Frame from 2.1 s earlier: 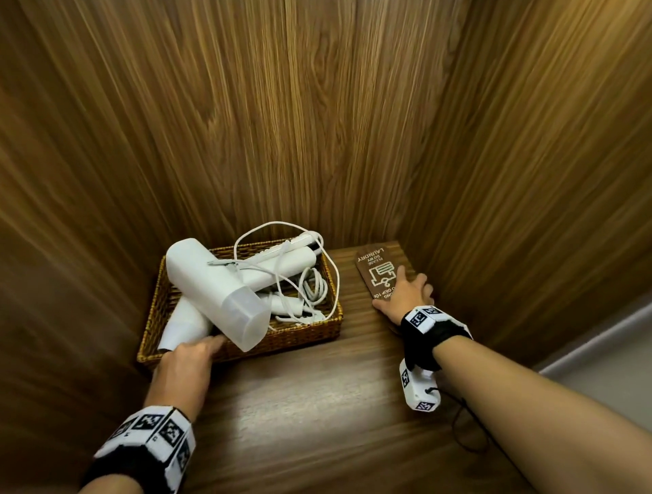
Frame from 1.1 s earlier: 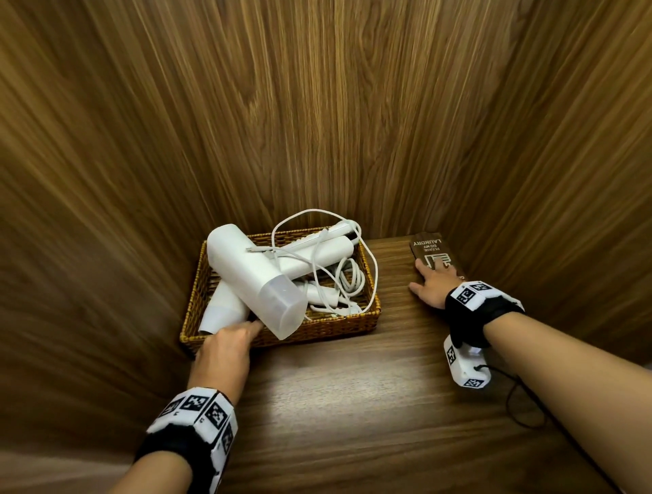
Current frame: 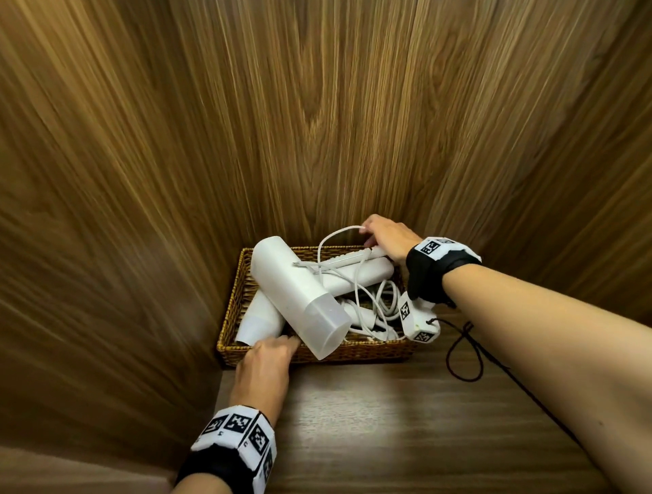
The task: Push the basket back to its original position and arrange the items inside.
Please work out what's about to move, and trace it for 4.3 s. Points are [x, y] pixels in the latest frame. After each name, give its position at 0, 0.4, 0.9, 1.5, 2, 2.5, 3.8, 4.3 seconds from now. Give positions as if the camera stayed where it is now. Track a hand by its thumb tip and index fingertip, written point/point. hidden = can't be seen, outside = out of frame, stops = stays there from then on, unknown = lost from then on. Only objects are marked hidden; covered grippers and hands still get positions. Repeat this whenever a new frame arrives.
white remote control: [351, 258] [359, 257] [353, 260] [365, 251] [485, 258] [443, 298] [466, 314] [466, 314]
white charging cable: [339, 255] [339, 255] [339, 255] [339, 255] [339, 255] [339, 255] [375, 236] [389, 265]
left hand: [273, 355]/[301, 337] [275, 353]/[302, 336] [278, 351]/[304, 335] [279, 351]/[303, 334] [280, 352]/[305, 336] [276, 351]/[304, 336] [286, 358]/[302, 342] [376, 255]/[379, 280]
right hand: [365, 236]/[360, 239] [378, 243]/[367, 250] [367, 256]/[360, 261] [380, 247]/[386, 245] [495, 278]/[503, 264] [439, 321]/[460, 310] [406, 221]/[390, 229] [401, 262]/[392, 273]

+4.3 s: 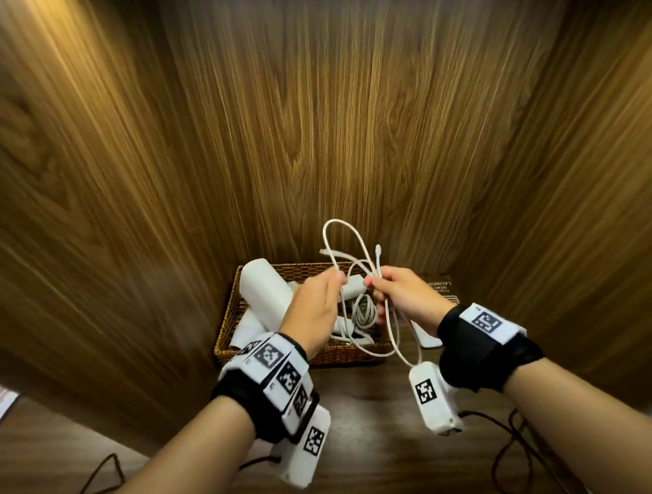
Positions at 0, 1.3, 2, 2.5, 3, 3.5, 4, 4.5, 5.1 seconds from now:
white charging cable: [362, 280] [329, 249] [295, 282] [290, 277] [328, 271] stops
white handheld steamer with translucent tank: [271, 295] [271, 295] [271, 295] [271, 295] [286, 302] [285, 296] stops
left hand: [344, 272]/[349, 293] [261, 314]/[264, 331] [271, 348]/[278, 342] [266, 351]/[277, 348] [265, 350]/[276, 344] [262, 350]/[276, 345] [260, 356]/[272, 354] [261, 354]/[271, 357] [252, 370]/[273, 349]
right hand: [369, 278]/[361, 287] [346, 255]/[355, 265] [299, 281]/[300, 284] [304, 271]/[298, 269] [315, 294]/[301, 284] [305, 300]/[291, 281] [304, 303]/[292, 281] [307, 306]/[297, 283] [380, 324]/[381, 315]

